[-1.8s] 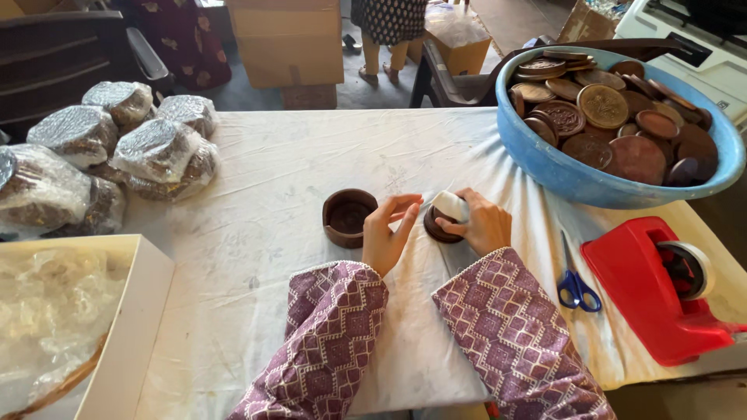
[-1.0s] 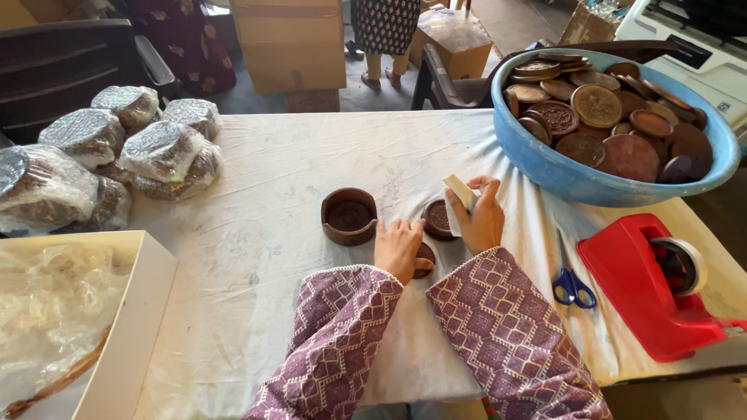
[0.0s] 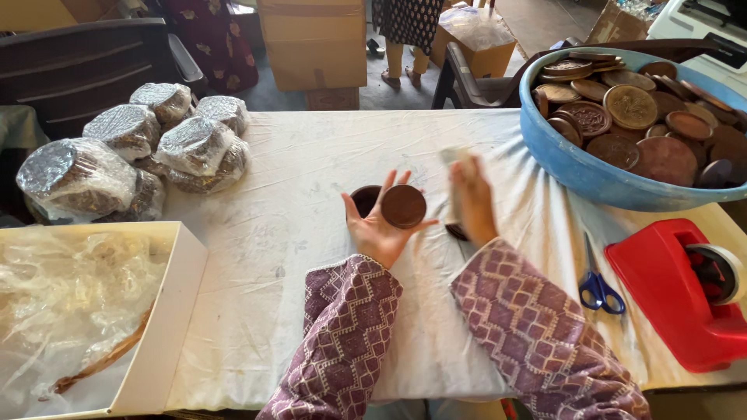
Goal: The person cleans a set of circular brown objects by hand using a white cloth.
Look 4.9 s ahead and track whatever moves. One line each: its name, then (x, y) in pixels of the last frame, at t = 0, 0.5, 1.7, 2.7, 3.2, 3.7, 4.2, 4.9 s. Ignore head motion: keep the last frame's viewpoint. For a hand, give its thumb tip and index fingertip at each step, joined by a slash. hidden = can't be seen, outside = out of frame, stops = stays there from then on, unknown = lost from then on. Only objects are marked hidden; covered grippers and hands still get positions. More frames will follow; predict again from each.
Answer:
white cloth: (455, 169) (416, 219) (439, 207) (447, 194) (443, 207) (448, 199) (455, 191) (453, 203)
round brown wooden coaster: (403, 207) hidden hidden hidden (417, 198) (426, 208) stops
left hand: (339, 191)/(401, 167) (367, 192)/(419, 186) (455, 236)/(422, 177) (420, 205)/(441, 189) (454, 240)/(427, 178) (416, 201)/(424, 188) (427, 209)/(449, 200) (422, 198)/(393, 174)
right hand: (456, 161)/(451, 166) (415, 208)/(414, 171) (439, 197)/(421, 196) (446, 194)/(436, 172) (440, 195)/(424, 198) (437, 192)/(441, 191) (445, 194)/(455, 159) (446, 194)/(439, 198)

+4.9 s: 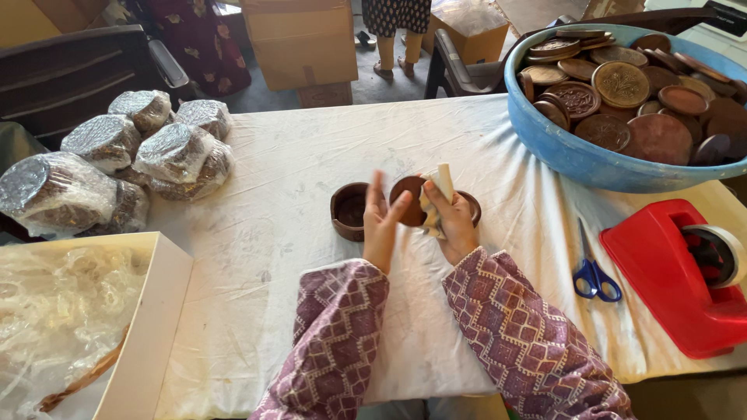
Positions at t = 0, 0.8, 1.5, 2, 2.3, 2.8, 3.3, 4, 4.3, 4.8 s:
white cloth: (439, 196) (432, 189) (432, 195) (436, 180) (423, 193) (442, 197) (468, 189) (481, 175) (444, 203) (453, 191)
round brown wooden coaster: (410, 201) (406, 206) (403, 210) (404, 205) (405, 202) (406, 196) (373, 209) (353, 214) stops
round brown wooden coaster: (469, 207) (469, 207) (469, 207) (469, 207) (469, 207) (469, 207) (469, 207) (469, 207) (448, 223) (442, 196)
left hand: (405, 194)/(376, 171) (458, 246)/(433, 185) (402, 198)/(402, 179) (411, 212)/(439, 192) (456, 246)/(427, 187) (402, 198)/(377, 169) (371, 184)/(365, 175) (367, 210)/(338, 179) (359, 184)/(342, 168) (382, 190)/(407, 189)
right hand: (431, 187)/(425, 192) (456, 191)/(429, 167) (420, 189)/(422, 192) (436, 176)/(429, 167) (445, 180)/(412, 177) (432, 189)/(432, 194) (455, 178)/(455, 170) (468, 173)/(469, 166) (429, 221)/(446, 190) (429, 201)/(447, 185)

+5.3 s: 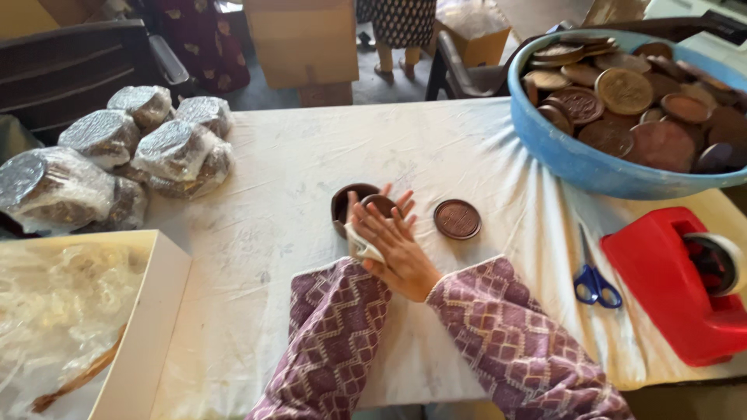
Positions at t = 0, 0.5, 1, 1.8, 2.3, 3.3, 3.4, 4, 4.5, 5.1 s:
white cloth: (363, 243) (406, 200) (421, 231) (401, 201) (435, 194) (451, 196) (445, 199) (418, 193) (447, 205) (401, 210)
round brown wooden coaster: (379, 211) (432, 219) (397, 211) hidden hidden (414, 216) (418, 218) (415, 224) stops
left hand: (348, 196)/(390, 182) (448, 239)/(430, 181) (426, 218)/(399, 167) (385, 200)/(423, 194) (417, 214)/(427, 182) (416, 204)/(406, 184) (406, 201)/(426, 191) (428, 224)/(398, 175) (408, 204)/(401, 185) (377, 194)/(417, 187)
right hand: (363, 253)/(351, 225) (435, 200)/(424, 182) (422, 204)/(400, 202) (402, 211)/(405, 175) (449, 192)/(437, 171) (445, 183)/(438, 185) (441, 186)/(437, 186) (417, 204)/(399, 198) (433, 194)/(430, 190) (399, 206)/(404, 170)

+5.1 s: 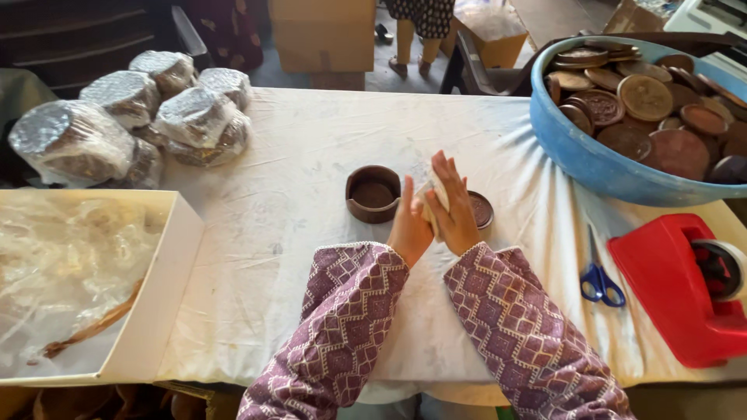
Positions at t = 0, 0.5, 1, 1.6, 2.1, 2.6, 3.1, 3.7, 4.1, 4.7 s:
white cloth: (426, 201) (466, 205) (477, 198) (485, 181) (479, 195) (456, 199) (462, 186) (483, 187) (493, 187) (497, 184)
round brown wooden coaster: (444, 204) (452, 204) (441, 194) (470, 195) (441, 196) (436, 189) (467, 201) (452, 206) (411, 182) (387, 195)
left hand: (404, 183)/(442, 181) (481, 246)/(464, 183) (435, 195)/(417, 164) (478, 226)/(470, 188) (449, 203)/(428, 169) (430, 189)/(438, 177) (490, 256)/(480, 197) (463, 236)/(442, 170) (420, 211)/(391, 152) (368, 183)/(336, 153)
right hand: (426, 196)/(433, 162) (484, 182)/(441, 173) (469, 183)/(462, 183) (499, 175)/(460, 171) (471, 180)/(464, 178) (481, 178)/(457, 171) (494, 169)/(448, 170) (463, 182)/(462, 177) (475, 178)/(477, 171) (480, 177)/(480, 171)

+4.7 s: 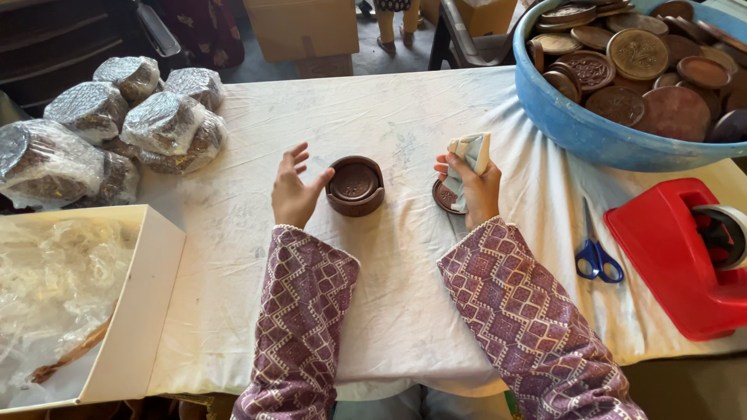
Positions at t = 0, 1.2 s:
left hand: (337, 172)/(301, 144) (347, 157)/(338, 144)
right hand: (450, 155)/(450, 149) (454, 176)/(456, 148)

